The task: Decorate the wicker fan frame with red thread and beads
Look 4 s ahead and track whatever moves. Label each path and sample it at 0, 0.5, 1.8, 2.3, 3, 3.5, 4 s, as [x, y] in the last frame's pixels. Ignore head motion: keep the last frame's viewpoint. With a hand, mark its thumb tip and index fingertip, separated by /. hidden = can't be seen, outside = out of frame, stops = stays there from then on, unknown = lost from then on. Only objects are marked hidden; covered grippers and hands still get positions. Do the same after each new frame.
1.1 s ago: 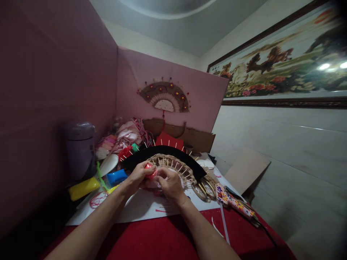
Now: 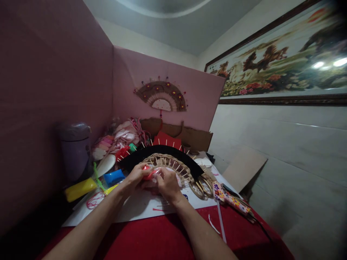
clear packet of red clay: [148, 172] [148, 170] [146, 169] [145, 169] [143, 167] [141, 166] [141, 165]
small lump of red clay: hidden hidden [157, 174] [168, 168] [172, 168] [179, 161] [166, 169]
left hand: [158, 167]/[151, 170] [157, 168]/[151, 168] [154, 167]/[149, 166] [153, 166]/[149, 166] [151, 163]/[146, 163] stops
right hand: [156, 174]/[154, 176] [155, 172]/[154, 173] [154, 176]/[153, 174] [161, 166]/[160, 169] [162, 163]/[162, 161] [181, 154]/[180, 158] [166, 160]/[165, 167]

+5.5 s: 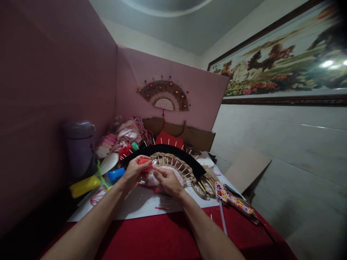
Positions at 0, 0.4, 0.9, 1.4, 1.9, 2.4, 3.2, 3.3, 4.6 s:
clear packet of red clay: [145, 165] [146, 164] [144, 164] [151, 170] [154, 174] [156, 175] [155, 176] [155, 176] [156, 179]
left hand: [154, 161]/[150, 160] [154, 160]/[150, 159] [153, 158]/[148, 159] [157, 165]/[154, 160] [160, 165]/[158, 163] [159, 163]/[157, 167] [158, 164]/[155, 165] [158, 164]/[155, 165] [161, 167]/[157, 169]
right hand: [154, 171]/[149, 165] [156, 168]/[155, 159] [151, 172]/[149, 165] [159, 164]/[160, 167] [164, 161]/[164, 168] [160, 166]/[163, 169] stops

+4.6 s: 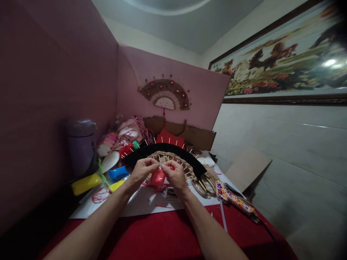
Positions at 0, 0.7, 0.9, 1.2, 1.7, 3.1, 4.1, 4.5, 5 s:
clear packet of red clay: [157, 177] [157, 175] [158, 173] [158, 175] [139, 149] [115, 151] stops
small lump of red clay: hidden [174, 167] [175, 167] [173, 167] [177, 166] [159, 165] [159, 166] [157, 166] [154, 165]
left hand: [162, 165]/[158, 167] [158, 162]/[154, 165] [159, 161]/[156, 165] [160, 164]/[157, 167] [135, 148]/[132, 151] [161, 164]/[161, 158] [161, 164]/[159, 166] [163, 165]/[163, 165] [157, 157]/[158, 161]
right hand: [161, 165]/[164, 168] [164, 161]/[166, 167] [165, 160]/[167, 166] [162, 163]/[165, 167] [170, 158]/[171, 163] [160, 166]/[161, 164] [160, 167]/[159, 166] [161, 168]/[158, 169] [165, 165]/[162, 164]

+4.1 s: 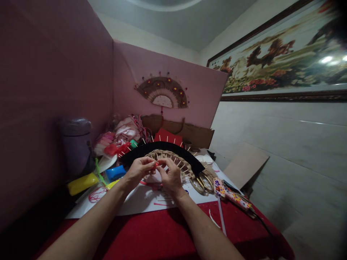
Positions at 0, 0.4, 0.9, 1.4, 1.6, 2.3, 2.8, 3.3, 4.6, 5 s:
small lump of red clay: [157, 165] [154, 164] [151, 164] [151, 161] [150, 160] [151, 163] [149, 160] [144, 154] [148, 156] [147, 158]
left hand: [159, 163]/[157, 164] [161, 163]/[161, 164] [155, 156]/[155, 159] [155, 158]/[155, 159] [154, 157]/[154, 160] [153, 161]/[157, 159] [150, 159]/[155, 158] [145, 152]/[150, 152] [151, 155]/[151, 154] [151, 155]/[150, 157]
right hand: [158, 166]/[157, 164] [159, 166]/[156, 167] [162, 163]/[160, 163] [163, 163]/[159, 163] [162, 163]/[159, 163] [165, 161]/[163, 164] [162, 160]/[160, 167] [158, 163]/[159, 168] outside [156, 154]/[156, 159]

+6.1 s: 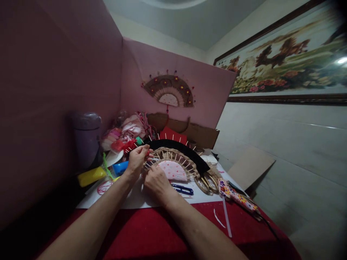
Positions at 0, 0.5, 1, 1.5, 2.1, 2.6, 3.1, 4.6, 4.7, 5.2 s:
small lump of red clay: [149, 152] [149, 154] hidden hidden [151, 157] [156, 156] [153, 156] [160, 158] [162, 159] [163, 161]
flat red plastic sculpting tool: [153, 171] [156, 164] [164, 157] [139, 161] [108, 165] stops
left hand: [151, 144]/[151, 147] [152, 149]/[151, 147] [167, 165]/[163, 169] [164, 159]/[164, 160] [158, 152]/[158, 151] [160, 152]/[159, 155] [162, 153]/[161, 158] [164, 153]/[164, 154] [165, 154]/[164, 153] [164, 159]/[161, 156]
right hand: [146, 179]/[146, 180] [158, 159]/[161, 155] [169, 154]/[170, 153] [154, 148]/[152, 148] [158, 150]/[153, 149] [171, 159]/[167, 158] [171, 160]/[166, 158] [171, 159]/[166, 157] [171, 159]/[166, 157] [165, 163]/[162, 160]

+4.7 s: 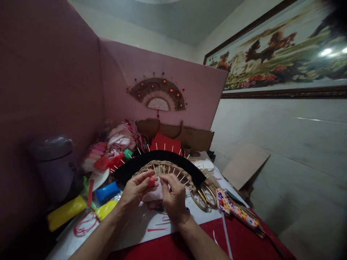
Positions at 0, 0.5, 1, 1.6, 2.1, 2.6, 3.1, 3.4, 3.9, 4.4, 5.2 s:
small lump of red clay: [152, 181] [153, 183] [154, 185] [155, 184] [154, 185] hidden hidden hidden hidden hidden [149, 192]
left hand: [155, 177]/[155, 172] [155, 181]/[152, 176] [156, 181]/[157, 182] [156, 180]/[155, 182] [155, 185]/[152, 184] [156, 183]/[153, 185] [153, 177]/[149, 182] [156, 181]/[154, 180] [155, 181]/[152, 188] [155, 177]/[154, 188] [153, 175]/[153, 187]
right hand: [162, 180]/[157, 179] [155, 186]/[152, 183] [158, 183]/[154, 184] [158, 183]/[154, 183] [154, 187]/[151, 186] [156, 185]/[154, 187] [164, 173]/[163, 177] [158, 179]/[158, 178] [155, 184]/[149, 179] [155, 183]/[153, 185] [162, 179]/[157, 178]

